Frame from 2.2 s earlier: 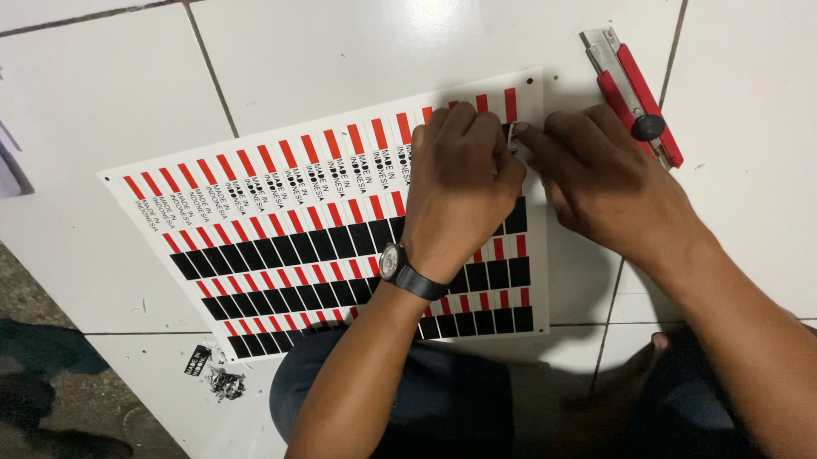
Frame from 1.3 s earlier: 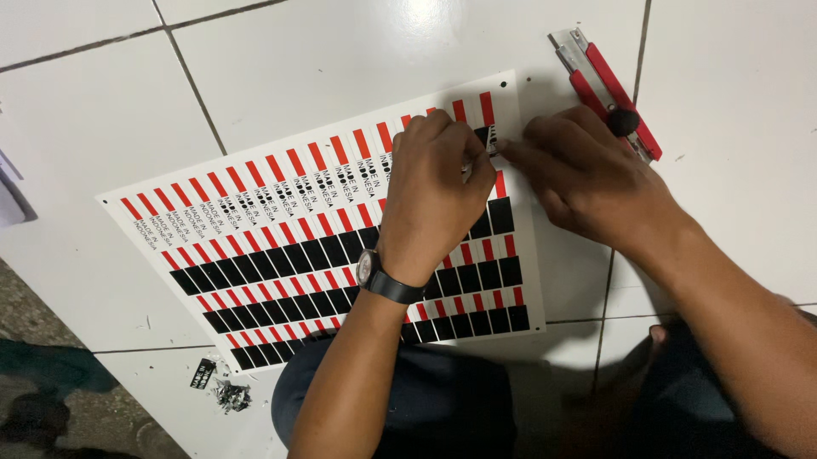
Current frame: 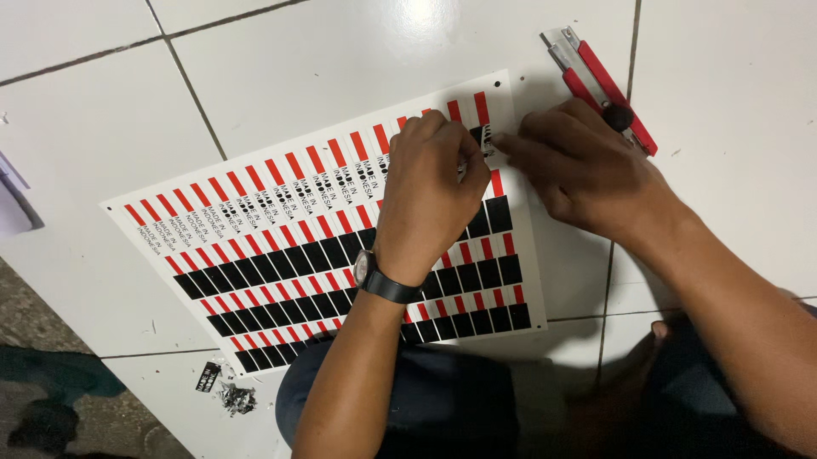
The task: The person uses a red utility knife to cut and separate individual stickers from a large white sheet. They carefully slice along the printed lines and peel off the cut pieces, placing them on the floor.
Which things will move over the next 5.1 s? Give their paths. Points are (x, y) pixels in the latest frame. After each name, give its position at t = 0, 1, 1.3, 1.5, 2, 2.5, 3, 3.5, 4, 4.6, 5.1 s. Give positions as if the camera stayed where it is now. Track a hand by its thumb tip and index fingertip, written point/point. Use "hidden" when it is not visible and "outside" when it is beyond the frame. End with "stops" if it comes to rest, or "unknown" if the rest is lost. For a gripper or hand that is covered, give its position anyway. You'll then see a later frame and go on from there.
left hand: (469, 158)/(470, 170) (470, 158)/(467, 170) (468, 159)/(466, 170) (469, 160)/(468, 169) (468, 159)/(468, 170) (466, 159)/(465, 170) (468, 161)/(462, 170) (472, 156)/(471, 163) (480, 142)/(476, 153) (474, 140)/(478, 141) (476, 139)/(476, 138)
right hand: (525, 147)/(502, 142) (539, 152)/(501, 146) (535, 147)/(501, 144) (537, 152)/(499, 147) (531, 150)/(500, 135) (536, 146)/(497, 139) (540, 154)/(496, 137) (543, 148)/(496, 135) (538, 153)/(499, 136) (543, 164)/(498, 143) (544, 167)/(501, 144)

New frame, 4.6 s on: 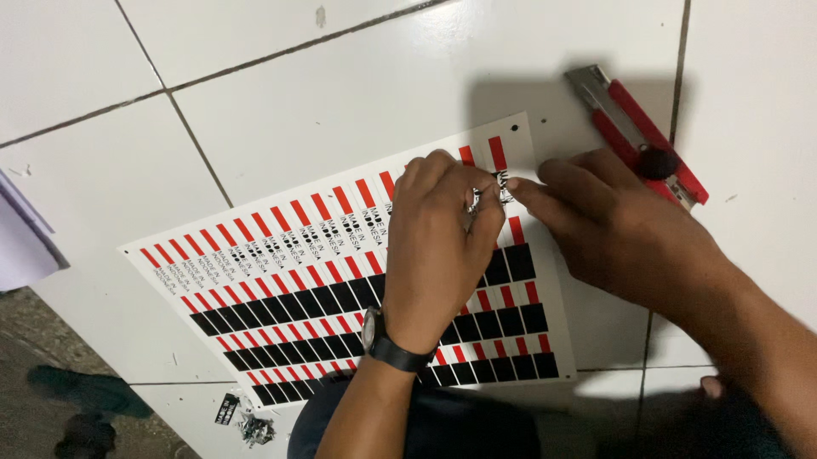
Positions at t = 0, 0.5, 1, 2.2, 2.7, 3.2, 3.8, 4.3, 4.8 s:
right hand: (570, 208)/(518, 188) (572, 210)/(521, 187) (570, 217)/(526, 189) (578, 211)/(523, 190) (581, 213)/(523, 187) (567, 204)/(523, 182) (568, 215)/(522, 181) (565, 199)/(518, 174) (566, 210)/(521, 171)

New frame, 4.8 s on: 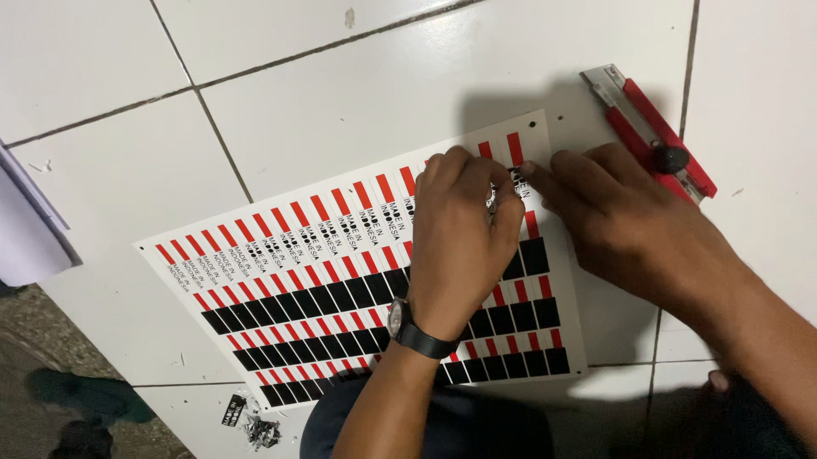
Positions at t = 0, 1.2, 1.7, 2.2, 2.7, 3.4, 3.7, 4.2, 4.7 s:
left hand: (504, 190)/(507, 189) (499, 190)/(502, 194) (495, 188)/(497, 202) (496, 187)/(494, 204) (494, 185)/(495, 202) (499, 182)/(504, 201) (508, 199)/(497, 213) (495, 200)/(489, 223) (490, 197)/(490, 216)
right hand: (577, 204)/(534, 165) (560, 198)/(533, 167) (593, 206)/(535, 167) (577, 190)/(528, 175) (566, 215)/(534, 209) (555, 210)/(524, 210) (562, 210)/(525, 210) (550, 209)/(535, 209) (544, 215)/(530, 208)

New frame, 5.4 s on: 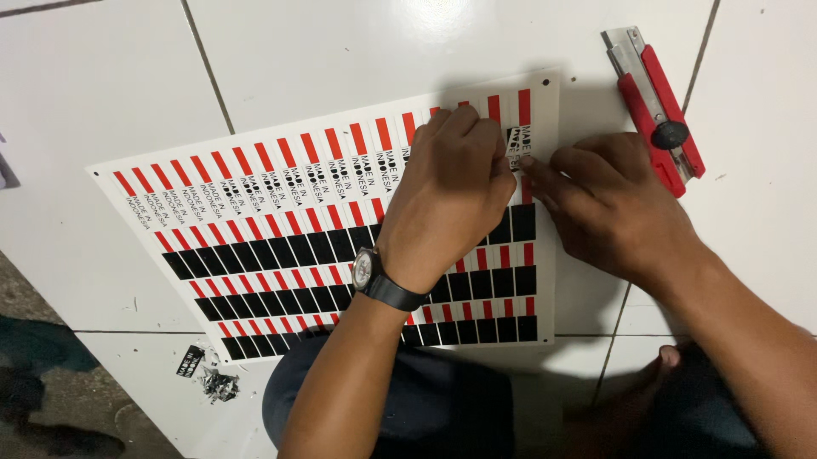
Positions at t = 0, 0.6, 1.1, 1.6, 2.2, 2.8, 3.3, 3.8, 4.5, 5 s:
left hand: (490, 158)/(487, 171) (493, 161)/(488, 171) (491, 158)/(485, 171) (491, 158)/(487, 170) (495, 157)/(485, 168) (490, 157)/(483, 172) (492, 157)/(486, 174) (494, 154)/(486, 170) (487, 160)/(486, 164) (471, 170)/(484, 169)

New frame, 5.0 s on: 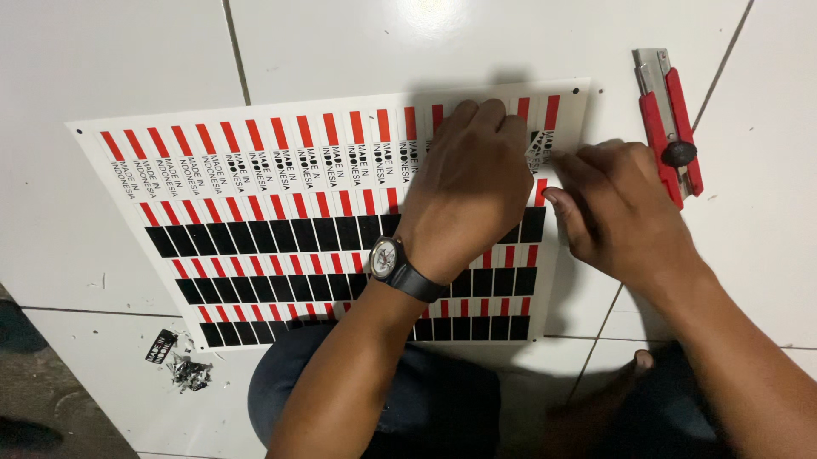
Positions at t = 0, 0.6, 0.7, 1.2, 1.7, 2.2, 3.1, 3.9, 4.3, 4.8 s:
red utility knife: (668, 128) (668, 128) (668, 128) (666, 120) (684, 154) (575, 215) (571, 220) (571, 217) (580, 220) (607, 188)
left hand: (496, 167)/(509, 168) (509, 160)/(509, 168) (506, 160)/(509, 166) (505, 148)/(512, 164) (518, 148)/(511, 165) (506, 155)/(506, 173) (518, 146)/(508, 170) stops
right hand: (555, 195)/(561, 159) (554, 190)/(548, 156) (553, 190)/(547, 156) (630, 154)/(680, 119) (667, 163)/(680, 142) (562, 226)/(576, 160) (559, 214)/(557, 176) (561, 213)/(560, 173) (566, 212)/(570, 176) (592, 184)/(594, 150)

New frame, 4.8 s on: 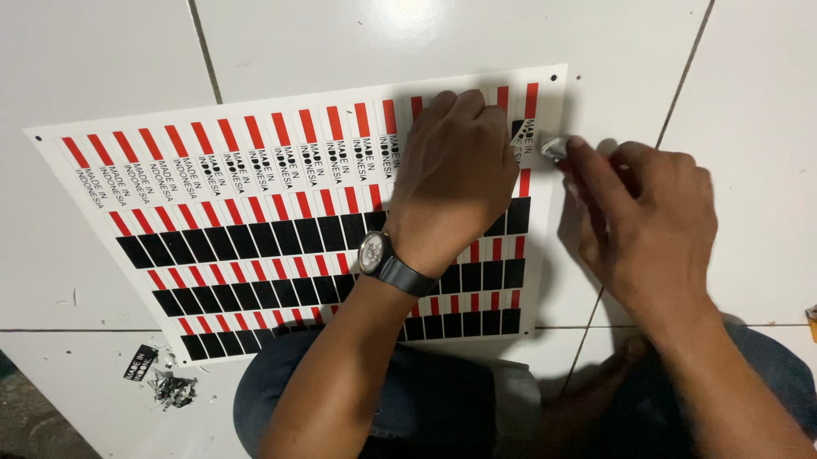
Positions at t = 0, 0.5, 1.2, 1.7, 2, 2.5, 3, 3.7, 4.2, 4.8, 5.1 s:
red utility knife: (590, 179) (666, 154) stops
right hand: (575, 176)/(575, 141) (549, 177)/(524, 155) (543, 180)/(527, 151) (544, 181)/(528, 153) (553, 182)/(527, 150) (549, 186)/(527, 153) (545, 184)/(530, 147) (559, 183)/(530, 146) (555, 184)/(531, 146) (546, 183)/(522, 150) (552, 184)/(526, 150)

